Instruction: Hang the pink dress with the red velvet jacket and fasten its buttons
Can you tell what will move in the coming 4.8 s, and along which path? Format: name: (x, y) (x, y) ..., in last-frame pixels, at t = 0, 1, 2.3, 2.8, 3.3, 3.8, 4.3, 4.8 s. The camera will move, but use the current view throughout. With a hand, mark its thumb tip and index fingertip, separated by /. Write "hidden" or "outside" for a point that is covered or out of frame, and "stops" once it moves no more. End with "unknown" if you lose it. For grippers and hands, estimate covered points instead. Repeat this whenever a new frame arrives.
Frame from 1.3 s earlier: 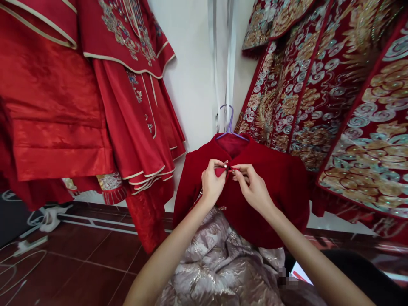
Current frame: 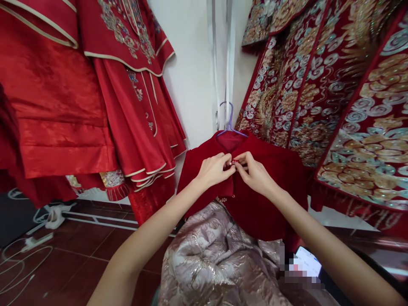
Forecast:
left hand: (234, 167)/(231, 167) (231, 166)/(232, 169) (223, 175)/(226, 178) (212, 185)/(206, 179) (211, 184)/(208, 179) stops
right hand: (236, 165)/(237, 162) (235, 166)/(235, 161) (238, 195)/(236, 186) (218, 184)/(216, 176) (216, 179)/(214, 176) stops

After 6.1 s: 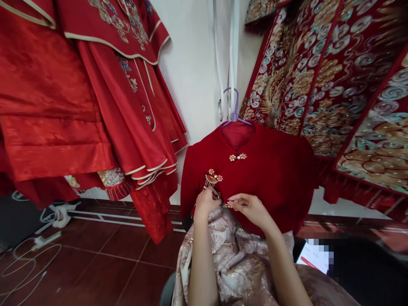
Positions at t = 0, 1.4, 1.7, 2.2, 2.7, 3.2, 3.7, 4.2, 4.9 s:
left hand: (218, 201)/(218, 196) (221, 196)/(220, 194) (223, 196)/(222, 194) (222, 196)/(221, 195) (223, 199)/(222, 197) (212, 185)/(213, 185) (220, 199)/(221, 196) (224, 199)/(221, 196) (224, 198)/(220, 196)
right hand: (230, 203)/(228, 201) (227, 195)/(222, 189) (226, 195)/(221, 188) (226, 194)/(223, 190) (227, 195)/(225, 193) (243, 188)/(243, 188) (233, 198)/(230, 194) (231, 199)/(229, 195) (227, 201)/(227, 196)

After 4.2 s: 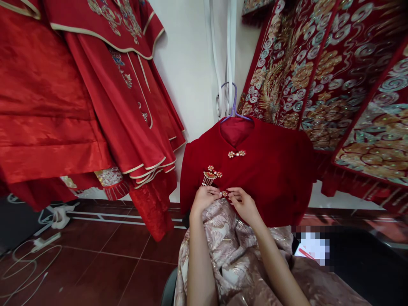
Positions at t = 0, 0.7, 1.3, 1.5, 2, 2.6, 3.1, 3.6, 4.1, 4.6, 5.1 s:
red velvet jacket: (247, 170) (247, 171) (248, 170) (248, 170) (248, 170) (250, 171) (254, 173) stops
left hand: (224, 196)/(221, 193) (224, 195)/(219, 193) (215, 174)/(216, 172) (216, 174)/(217, 172) (216, 174)/(216, 173) (229, 161)/(229, 159) (241, 158)/(240, 157) (241, 155)/(242, 159) (240, 154)/(237, 152) stops
right hand: (231, 195)/(228, 191) (227, 198)/(226, 192) (235, 204)/(239, 200) (234, 204)/(239, 200) (233, 205)/(238, 201) (243, 214)/(249, 209) (251, 217)/(257, 211) (250, 215)/(256, 210) (249, 216)/(254, 210) (248, 216)/(253, 211) (251, 194)/(254, 183)

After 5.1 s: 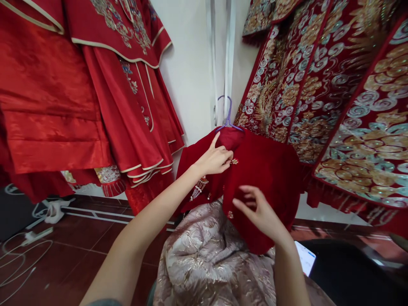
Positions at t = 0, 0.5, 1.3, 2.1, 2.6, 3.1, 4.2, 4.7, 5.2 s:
red velvet jacket: (241, 179) (238, 158) (239, 150) (193, 206) (181, 204) stops
pink brocade dress: (215, 257) (215, 257) (215, 257) (215, 257) (225, 237) (222, 237) stops
left hand: (230, 161)/(230, 162) (199, 154)/(204, 143) (180, 148)/(189, 134) (197, 209)/(195, 202) (200, 159)/(193, 143) (194, 150)/(192, 150) (211, 169)/(208, 170) (207, 170)/(205, 172) (206, 171)/(206, 173)
right hand: (238, 199)/(242, 189) (252, 160)/(269, 137) (296, 153)/(292, 142) unknown

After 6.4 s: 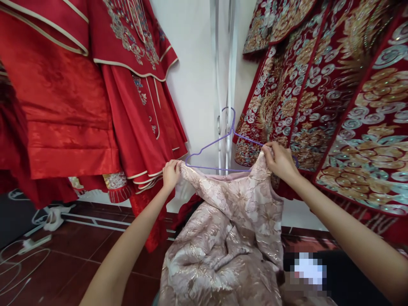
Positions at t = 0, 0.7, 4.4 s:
red velvet jacket: (187, 210) (187, 210) (250, 159)
left hand: (180, 162)/(182, 164) (176, 163)/(179, 165) (189, 145)/(189, 142)

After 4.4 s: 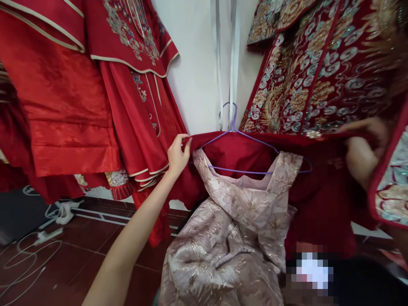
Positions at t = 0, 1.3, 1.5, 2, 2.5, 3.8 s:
red velvet jacket: (252, 156) (241, 162) (250, 178) (252, 179) (245, 184) (241, 185)
left hand: (189, 142)/(189, 139) (205, 164)/(201, 168) (205, 164)/(200, 168) (215, 155)/(214, 155) (233, 170)/(235, 163) (239, 174)/(234, 174)

